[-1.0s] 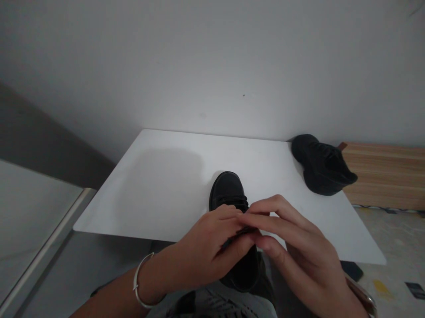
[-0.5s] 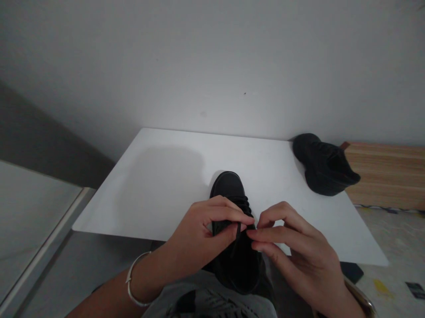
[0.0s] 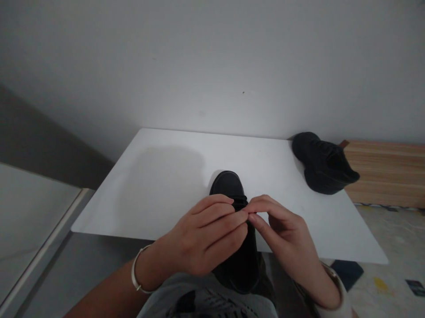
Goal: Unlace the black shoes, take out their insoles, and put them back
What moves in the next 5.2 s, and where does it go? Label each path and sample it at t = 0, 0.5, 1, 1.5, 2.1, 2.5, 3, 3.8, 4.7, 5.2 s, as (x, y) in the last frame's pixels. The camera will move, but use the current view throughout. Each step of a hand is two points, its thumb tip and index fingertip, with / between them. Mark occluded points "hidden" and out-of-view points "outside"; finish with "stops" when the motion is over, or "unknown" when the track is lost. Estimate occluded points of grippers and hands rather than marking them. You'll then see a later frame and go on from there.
black shoelace: (240, 205) (235, 212) (237, 210) (239, 209) (237, 211) (239, 207) (239, 211) (239, 204) (235, 212) (235, 211)
left hand: (239, 236)/(249, 232) (208, 218)/(214, 224) (248, 214)/(251, 217) (245, 222)/(245, 221) (239, 219)/(242, 220) (248, 222)/(248, 231) (243, 222)/(249, 224) (241, 219)/(248, 228) (235, 231)/(234, 248) (195, 239)/(197, 223)
right hand: (247, 215)/(243, 215) (269, 216)/(271, 218) (247, 219)/(242, 218) (248, 215)/(246, 216) (259, 209)/(256, 212) (255, 228)/(245, 231) (253, 230)/(254, 230) (247, 216)/(241, 214) (252, 210)/(246, 210) (276, 250)/(269, 236)

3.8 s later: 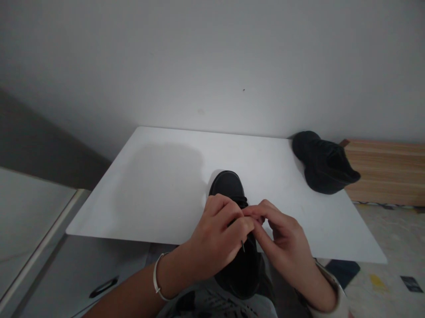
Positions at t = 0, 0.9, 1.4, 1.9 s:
black shoelace: (240, 206) (236, 214) (236, 214) hidden
left hand: (242, 222)/(249, 232) (236, 234)/(234, 252) (194, 242)/(196, 226) (179, 217)/(184, 217)
right hand: (248, 218)/(241, 217) (253, 212)/(246, 212) (278, 255)/(270, 240) unknown

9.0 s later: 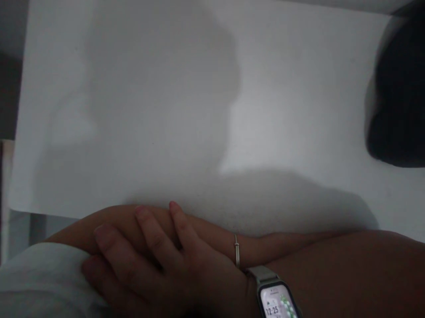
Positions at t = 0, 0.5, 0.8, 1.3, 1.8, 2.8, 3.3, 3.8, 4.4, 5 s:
black leather shoe: (402, 102) (402, 102) (415, 103) (331, 157) (223, 220) (226, 264) (226, 264) (226, 264) (226, 271) (235, 298)
right hand: (116, 294)/(87, 267) (266, 209)/(251, 154) outside (381, 224)/(345, 209) outside unknown

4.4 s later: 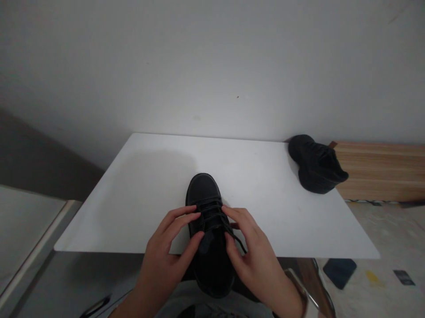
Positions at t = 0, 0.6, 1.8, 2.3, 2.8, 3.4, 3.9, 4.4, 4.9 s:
black leather shoe: (210, 232) (213, 235) (216, 232) (216, 232) (216, 232) (217, 233) (222, 246) stops
black shoelace: (213, 217) (213, 217) (222, 216) (223, 214) (222, 217) (224, 217) (224, 217) (227, 226) (227, 225)
left hand: (196, 230)/(201, 216) (194, 230)/(202, 221) (203, 223)/(208, 224) (204, 216)/(206, 221) (202, 221)/(207, 227) (202, 230)/(213, 207) (205, 246)/(216, 223) (208, 228)/(216, 230) (206, 225)/(211, 228)
right hand: (230, 235)/(220, 210) (235, 239)/(230, 217) (241, 215)/(239, 218) (240, 215)/(240, 214) (250, 214)/(248, 214) (234, 234)/(233, 213) (242, 248)/(240, 224) (255, 236)/(253, 243) (250, 221)/(250, 229)

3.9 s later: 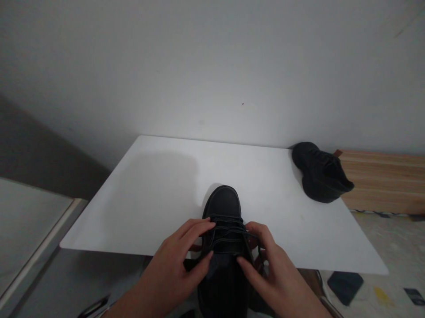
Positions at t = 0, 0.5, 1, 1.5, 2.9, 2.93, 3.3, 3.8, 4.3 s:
black shoelace: (228, 233) (229, 232) (228, 231) (227, 229) (228, 227) (229, 227) (229, 227) (228, 226) (227, 223)
left hand: (206, 252)/(218, 229) (210, 233)/(217, 235) (208, 230)/(212, 234) (203, 225)/(199, 221) (212, 223)/(216, 224) (213, 223)/(216, 226) (209, 222)/(213, 225) (202, 223)/(209, 218) (184, 213)/(189, 208)
right hand: (243, 255)/(242, 231) (256, 244)/(254, 251) (252, 228)/(251, 236) (263, 228)/(262, 228) (245, 227)/(241, 229) (245, 227)/(241, 229) (247, 225)/(244, 227) (255, 225)/(248, 218) (274, 218)/(269, 211)

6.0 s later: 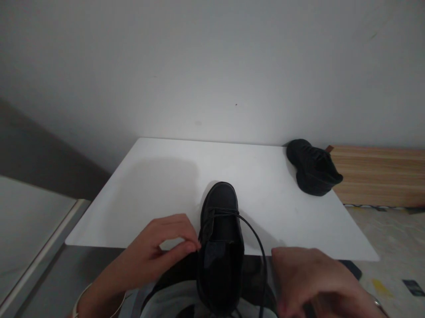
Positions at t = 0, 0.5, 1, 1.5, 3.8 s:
black shoelace: (235, 216) (224, 212) (225, 210) (225, 201) hidden
left hand: (195, 241)/(199, 252) (210, 209)/(213, 212) (208, 207)/(210, 209) (193, 199)/(197, 197) unknown
right hand: (286, 275)/(270, 280) (240, 211)/(236, 211) (240, 209)/(237, 211) (251, 204)/(253, 206) (250, 219)/(245, 223)

